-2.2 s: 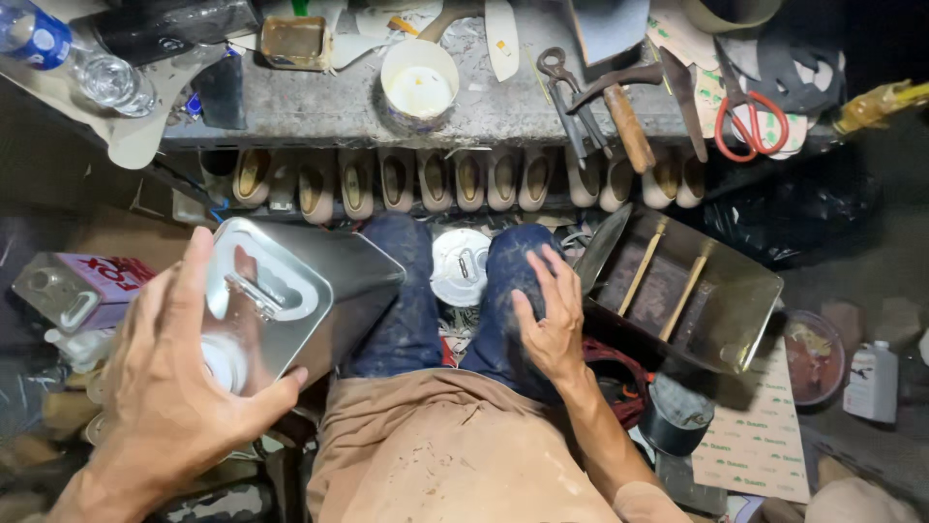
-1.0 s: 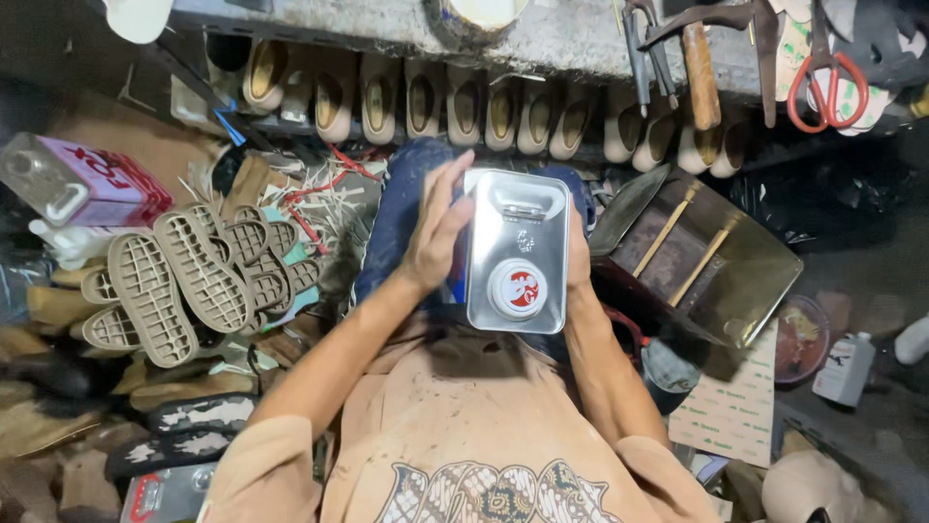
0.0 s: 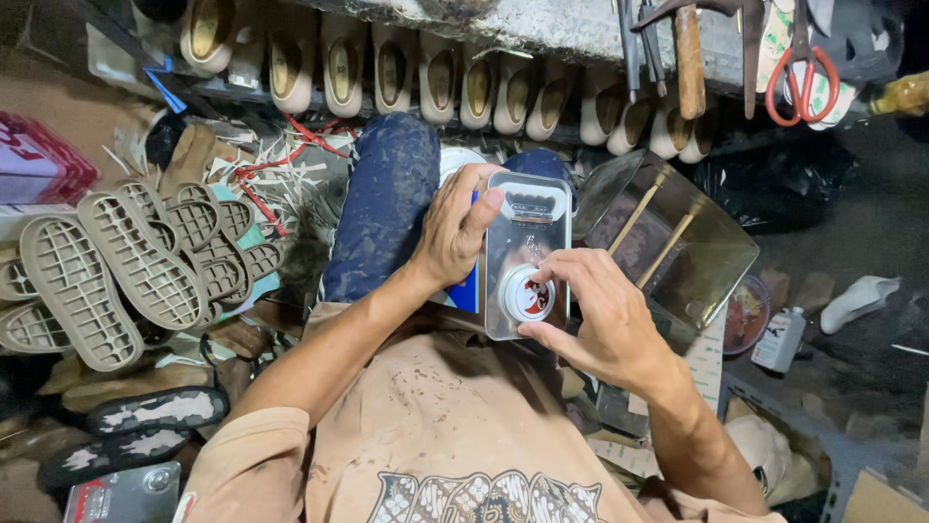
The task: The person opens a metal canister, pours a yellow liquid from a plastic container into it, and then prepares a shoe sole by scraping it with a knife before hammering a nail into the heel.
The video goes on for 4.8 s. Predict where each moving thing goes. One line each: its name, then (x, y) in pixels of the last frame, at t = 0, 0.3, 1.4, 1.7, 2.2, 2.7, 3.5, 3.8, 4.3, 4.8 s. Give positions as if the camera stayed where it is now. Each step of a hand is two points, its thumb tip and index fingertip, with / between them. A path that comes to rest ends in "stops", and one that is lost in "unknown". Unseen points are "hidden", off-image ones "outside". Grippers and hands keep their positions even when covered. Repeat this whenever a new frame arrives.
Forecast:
rectangular metal canister: (520, 254) (516, 252) (517, 247) (515, 249) (514, 244) (518, 246) (513, 259) (501, 318) (515, 320) (505, 322)
white plastic seal ring: (524, 293) (519, 292) (520, 287) (524, 291) (519, 285) (516, 286) (552, 291) (557, 312) (585, 333) (560, 316)
red and white screw cap: (533, 296) (529, 295) (530, 289) (534, 295) (530, 289) (526, 286) (562, 294) (568, 319) (593, 338) (578, 321)
left hand: (498, 198)/(510, 178) (493, 194)/(507, 176) (494, 190)/(506, 177) (500, 194)/(512, 178) (495, 189)/(505, 173) (497, 189)/(506, 178) (434, 265)/(436, 212) (448, 399)/(418, 300) (474, 396)/(506, 328) (584, 282)/(587, 276)
right hand: (527, 327)/(539, 284) (526, 328)/(540, 297) (526, 321)/(536, 278) (526, 327)/(549, 283) (523, 317)/(522, 266) (533, 334)/(551, 311) (644, 254)/(582, 216) (592, 181)/(508, 215) (619, 183)/(566, 174) (552, 364)/(571, 328)

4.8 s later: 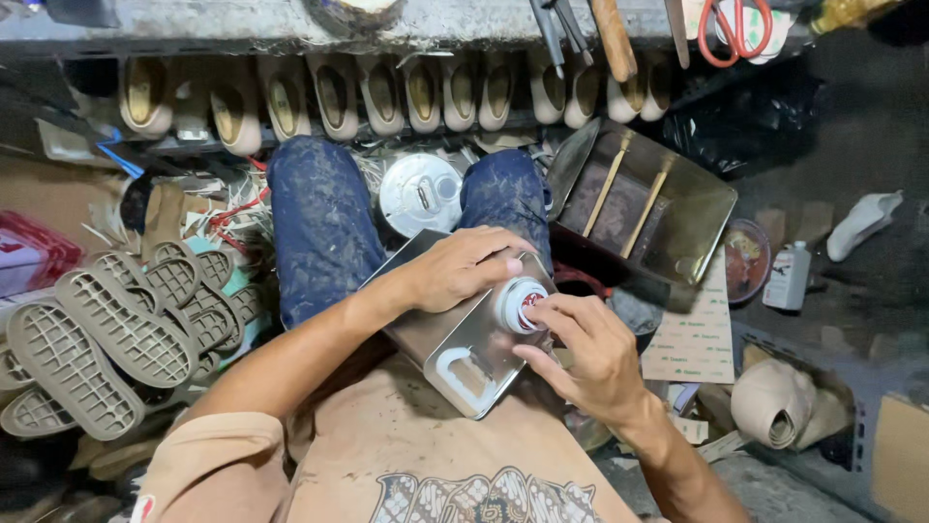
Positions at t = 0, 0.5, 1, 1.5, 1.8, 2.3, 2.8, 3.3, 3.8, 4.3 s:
rectangular metal canister: (462, 323) (455, 326) (453, 315) (453, 311) (453, 311) (425, 310) (429, 308) (456, 318) (459, 312) (452, 322)
white plastic seal ring: (518, 305) (525, 315) (577, 351) (536, 196) (398, 161) (275, 131) outside stops
red and white screw cap: (530, 308) (535, 317) (514, 293) (510, 287) (510, 287) (510, 289) (510, 291) (510, 293) (520, 287) hidden
left hand: (527, 269)/(536, 261) (529, 286)/(531, 270) (498, 259)/(507, 259) (565, 231)/(573, 197) (428, 168)/(437, 165) (278, 139)/(293, 110) outside (471, 275)/(495, 237) (485, 274)/(503, 241) (497, 292)/(500, 266)
right hand: (519, 355)/(529, 316) (529, 354)/(547, 343) (565, 347)/(596, 378) (564, 216)/(560, 217) (612, 212)/(640, 144) (438, 287)/(421, 215) (446, 280)/(432, 214) (795, 347)/(781, 151) (593, 254)/(619, 195) (470, 300)/(508, 185)

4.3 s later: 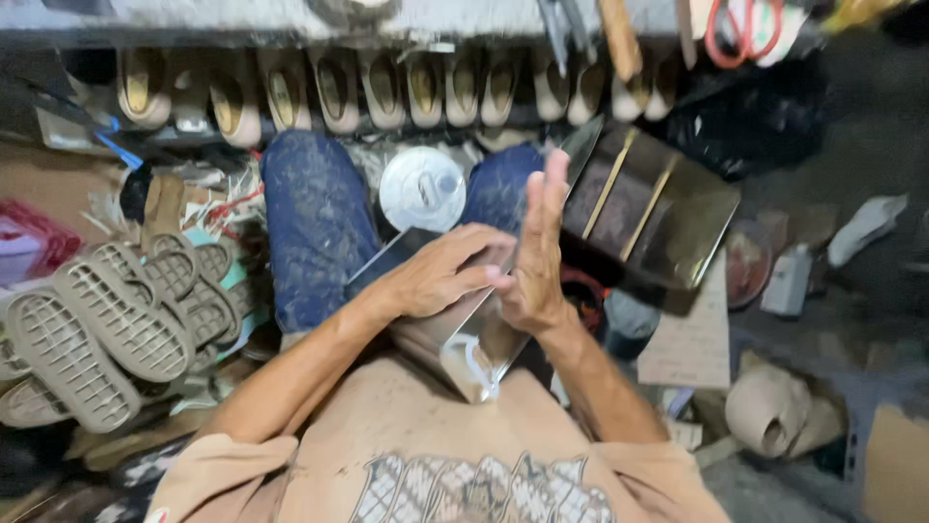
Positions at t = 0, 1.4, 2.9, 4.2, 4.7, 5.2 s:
rectangular metal canister: (453, 317) (456, 322) (453, 289) (462, 305) stops
red and white screw cap: hidden (524, 321) outside stops
translucent plastic inner plug: hidden hidden (504, 255) (508, 334) (501, 337) (604, 245)
left hand: (500, 288)/(503, 263) (499, 284)/(526, 259) (445, 261)/(466, 217) (427, 369)/(460, 222) (427, 379)/(466, 232) (409, 374)/(441, 236)
right hand: (473, 295)/(516, 182) (588, 312)/(587, 228) (491, 78)/(484, 44) (515, 359)/(534, 346) (503, 374)/(545, 359) (606, 267)/(644, 277)

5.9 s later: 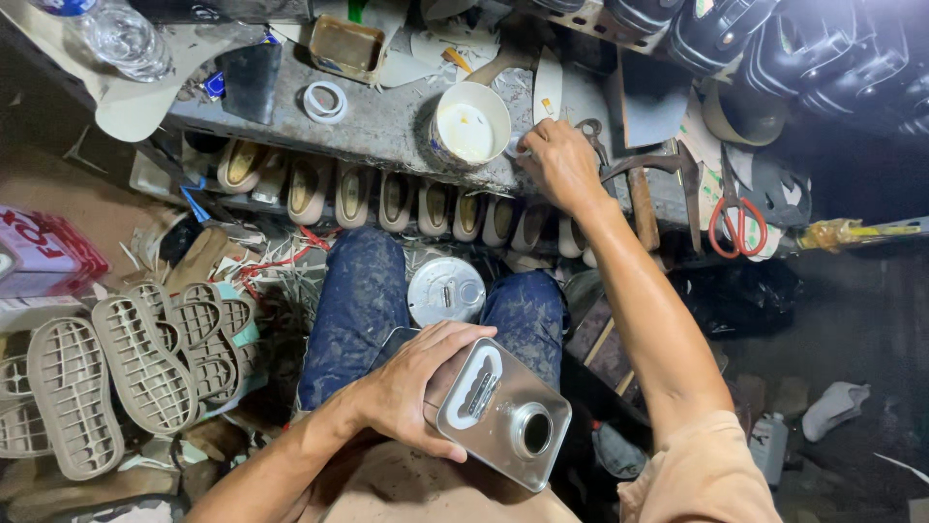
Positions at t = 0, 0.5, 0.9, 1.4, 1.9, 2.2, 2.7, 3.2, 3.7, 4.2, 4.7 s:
rectangular metal canister: (491, 407) (510, 379) (569, 404) (588, 414) (596, 367) (587, 316) (571, 210) (576, 179) (575, 168) stops
translucent plastic inner plug: (559, 229) (518, 153) (518, 153) (518, 153) (518, 153) (518, 153) hidden hidden hidden hidden hidden
left hand: (467, 468)/(493, 341) (499, 463)/(474, 325) outside/(535, 456) outside/(575, 425) (564, 408)/(551, 318) (516, 299)/(535, 282) (512, 219)/(525, 202) (509, 196)/(539, 177) (514, 196)/(541, 183) (504, 189)/(541, 176) (503, 192)/(540, 178)
right hand: (521, 166)/(526, 154) (599, 340)/(578, 311) (653, 354)/(606, 354) (610, 375)/(610, 333) (562, 414)/(642, 401) (553, 370)/(686, 355) (555, 271)/(672, 217) (573, 246)/(686, 150) (577, 227)/(668, 97) (576, 224)/(665, 89) (574, 225)/(663, 91)

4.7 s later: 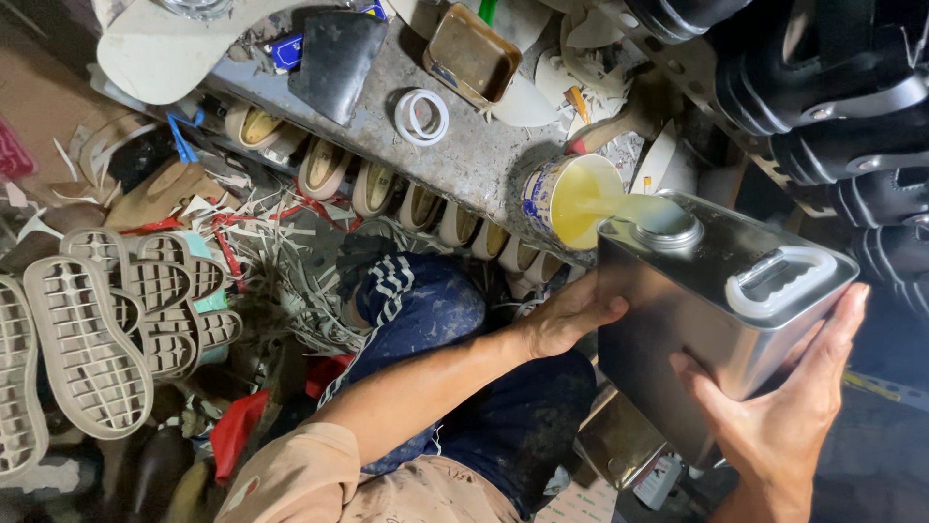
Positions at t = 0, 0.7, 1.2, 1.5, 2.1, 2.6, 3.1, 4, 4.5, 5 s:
rectangular metal canister: (707, 312) (697, 312) (718, 332) (691, 337) (676, 337) (646, 351) (639, 357) (657, 340) stops
left hand: (619, 309)/(645, 286) (628, 313)/(628, 238) (643, 342)/(658, 269) (636, 346)/(658, 294) (630, 343)/(647, 278) (640, 339)/(656, 272) (640, 340)/(644, 258) (634, 344)/(641, 258) stops
right hand: (682, 372)/(865, 305) (670, 374)/(855, 351) (691, 400)/(877, 378) (673, 398)/(849, 365) (705, 385)/(835, 344) (645, 302)/(667, 250) (629, 285)/(645, 220) (680, 281)/(664, 234) (683, 329)/(694, 307) (683, 311)/(687, 255)

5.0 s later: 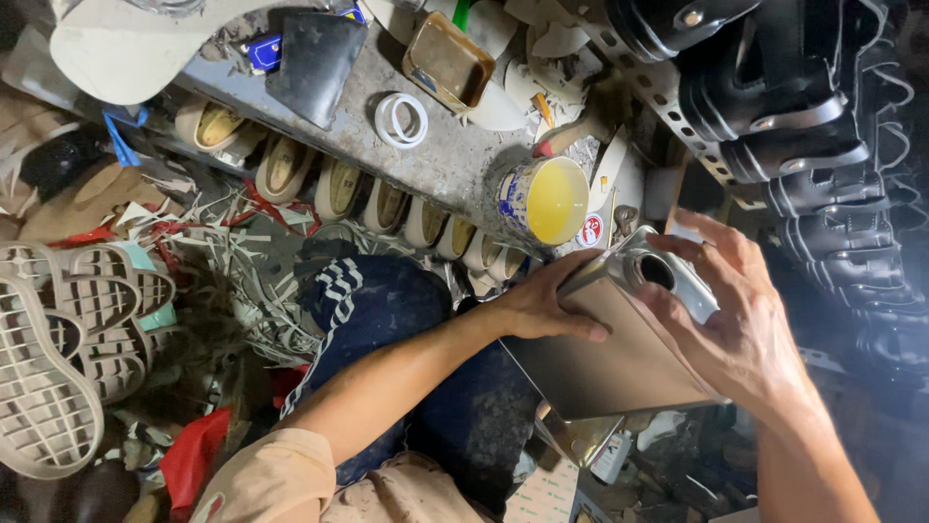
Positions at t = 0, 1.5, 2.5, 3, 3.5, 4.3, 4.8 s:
rectangular metal canister: (617, 331) (576, 390) (572, 393) (575, 390) (585, 406) (591, 397) (577, 414)
red and white screw cap: (591, 230) (591, 230) (591, 230) (591, 230) (591, 230) (605, 228) (660, 262)
translucent plastic inner plug: hidden (584, 221) (640, 372) (612, 385) (595, 388) (592, 371) hidden
left hand: (603, 343)/(604, 262) (524, 422)/(566, 307) (534, 418)/(577, 304) (541, 431)/(577, 314) (527, 433)/(569, 317) (529, 422)/(568, 304) (559, 429)/(589, 347)
right hand: (649, 303)/(649, 253) (587, 281)/(598, 260) (630, 395)/(636, 388) (623, 433)/(671, 379) (700, 408)/(737, 362) (594, 238)/(599, 239) (588, 462)/(584, 331)

